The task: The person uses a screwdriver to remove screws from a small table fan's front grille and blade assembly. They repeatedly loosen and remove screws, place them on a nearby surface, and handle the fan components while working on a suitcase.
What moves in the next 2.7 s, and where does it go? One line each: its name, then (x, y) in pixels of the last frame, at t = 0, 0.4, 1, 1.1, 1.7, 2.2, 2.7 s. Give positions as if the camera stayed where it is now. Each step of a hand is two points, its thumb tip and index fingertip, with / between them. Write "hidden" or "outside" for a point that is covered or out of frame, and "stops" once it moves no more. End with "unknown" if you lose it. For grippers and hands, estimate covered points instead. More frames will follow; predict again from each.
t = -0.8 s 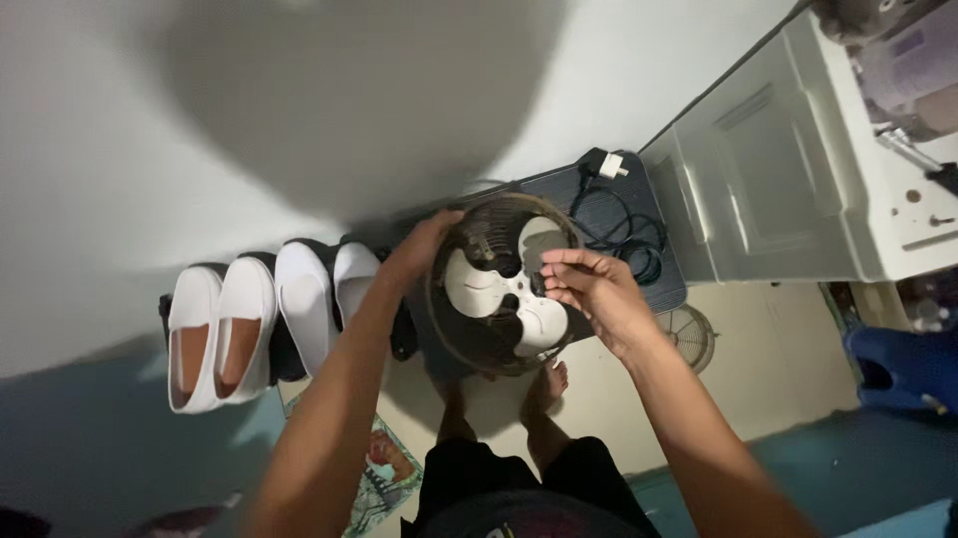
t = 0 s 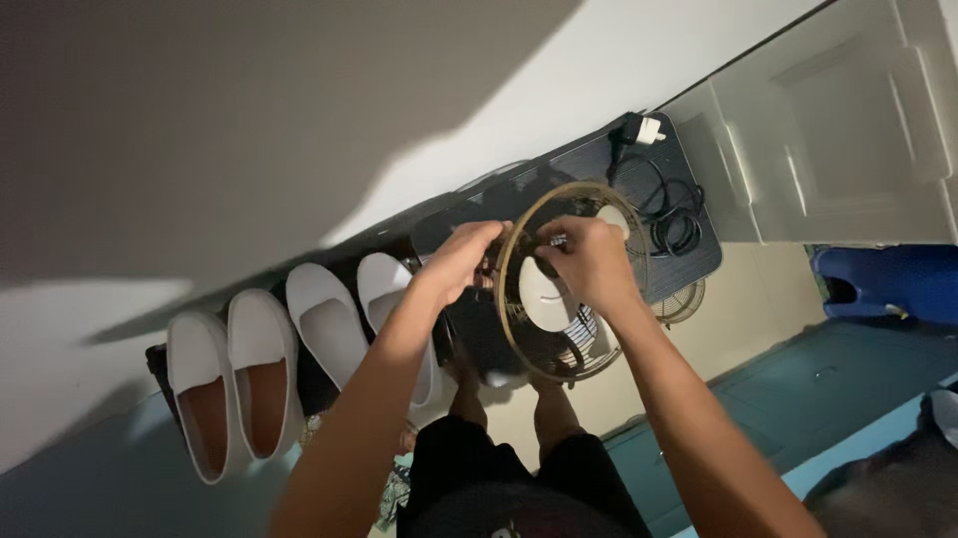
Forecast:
small table fan with white blades: (570, 281) (565, 279) (568, 280) (569, 278) (570, 283) (587, 282) (620, 285)
small metal screw: hidden hidden (527, 239) (528, 239) (561, 240) (663, 191) (937, 219)
left hand: (502, 223)/(516, 242) (502, 221)/(516, 242) (508, 222)/(525, 229) (511, 218)/(528, 231) (518, 215)/(525, 248) (558, 226)/(546, 241) (583, 223)/(573, 243)
right hand: (537, 250)/(540, 230) (532, 245)/(536, 235) (533, 243)/(536, 232) (533, 242)/(535, 230) (575, 236)/(566, 221) (687, 209)/(678, 180) (943, 235)/(947, 203)

